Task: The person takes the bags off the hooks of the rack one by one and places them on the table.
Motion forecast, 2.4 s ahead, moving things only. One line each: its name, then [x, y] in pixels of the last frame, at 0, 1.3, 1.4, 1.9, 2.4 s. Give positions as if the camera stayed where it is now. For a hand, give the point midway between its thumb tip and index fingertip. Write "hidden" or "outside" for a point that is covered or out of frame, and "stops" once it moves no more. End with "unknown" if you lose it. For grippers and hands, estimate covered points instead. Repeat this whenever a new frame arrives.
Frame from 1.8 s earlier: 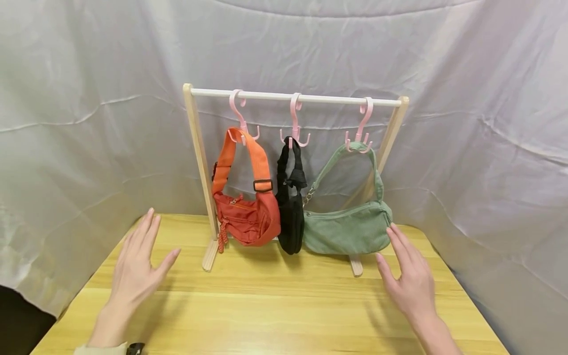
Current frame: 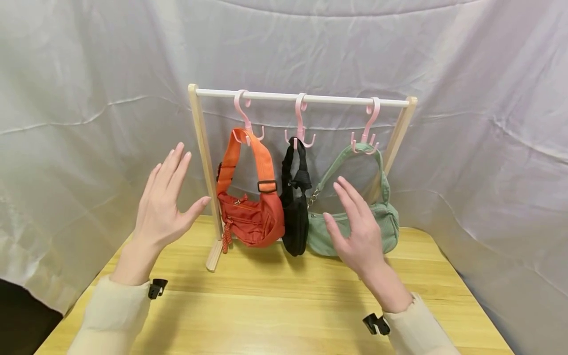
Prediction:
left hand: [201, 176] [227, 130] [229, 126] [238, 113] [244, 104]
right hand: [333, 198] [281, 169] [278, 167] [264, 159] [259, 151]

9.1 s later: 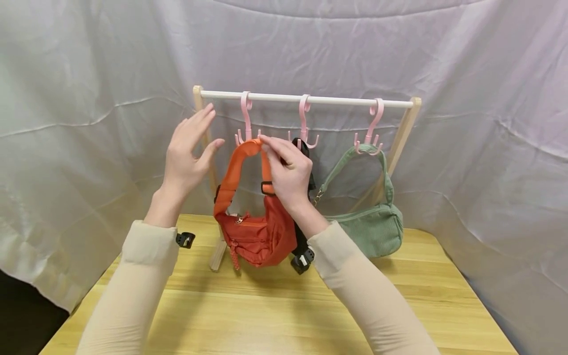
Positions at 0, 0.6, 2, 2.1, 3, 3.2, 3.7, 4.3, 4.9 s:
red-orange waist bag: [258, 236] [259, 244] [262, 259] [263, 260] [269, 263] [268, 263] [263, 265] [260, 267] [257, 268]
left hand: [220, 128] [213, 171] [225, 233] [226, 234] [231, 234] [228, 235] [223, 236] [217, 231] [210, 226]
right hand: [263, 141] [267, 152] [272, 174] [273, 175] [289, 180] [292, 182] [301, 193] [306, 209] [309, 227]

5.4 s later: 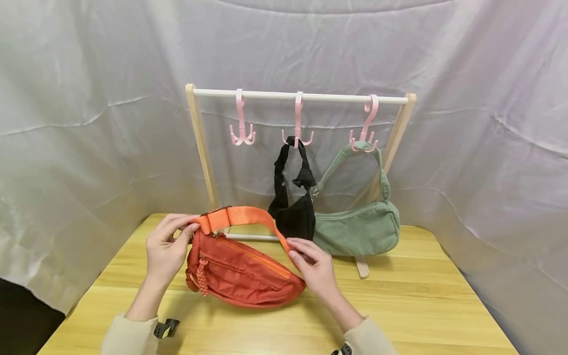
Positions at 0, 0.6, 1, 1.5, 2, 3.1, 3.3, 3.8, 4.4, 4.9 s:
red-orange waist bag: [243, 270] [239, 272] [236, 273] [222, 271] [195, 273] [167, 278] [164, 280] [158, 289] stops
left hand: [199, 223] [196, 225] [191, 226] [171, 227] [146, 223] [132, 232] [130, 237] [125, 254] [127, 254] [138, 252]
right hand: [291, 248] [287, 270] [285, 269] [271, 263] [246, 260] [219, 263] [217, 265] [214, 268] [215, 267] [220, 258]

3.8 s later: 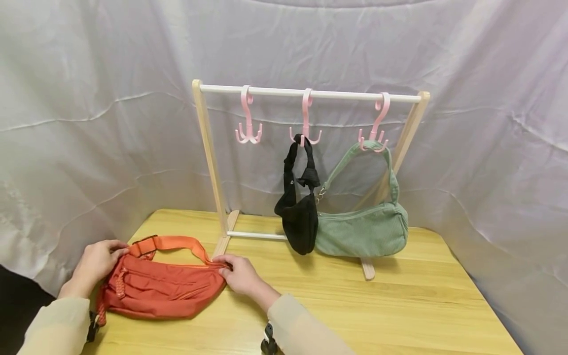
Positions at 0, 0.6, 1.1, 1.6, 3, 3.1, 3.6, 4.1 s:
left hand: [130, 249] [132, 249] [142, 248] [168, 236] [246, 202] [251, 198] [272, 177] [278, 155]
right hand: [218, 265] [218, 265] [224, 256] [234, 251] [288, 210] [294, 205] [318, 167] [321, 132]

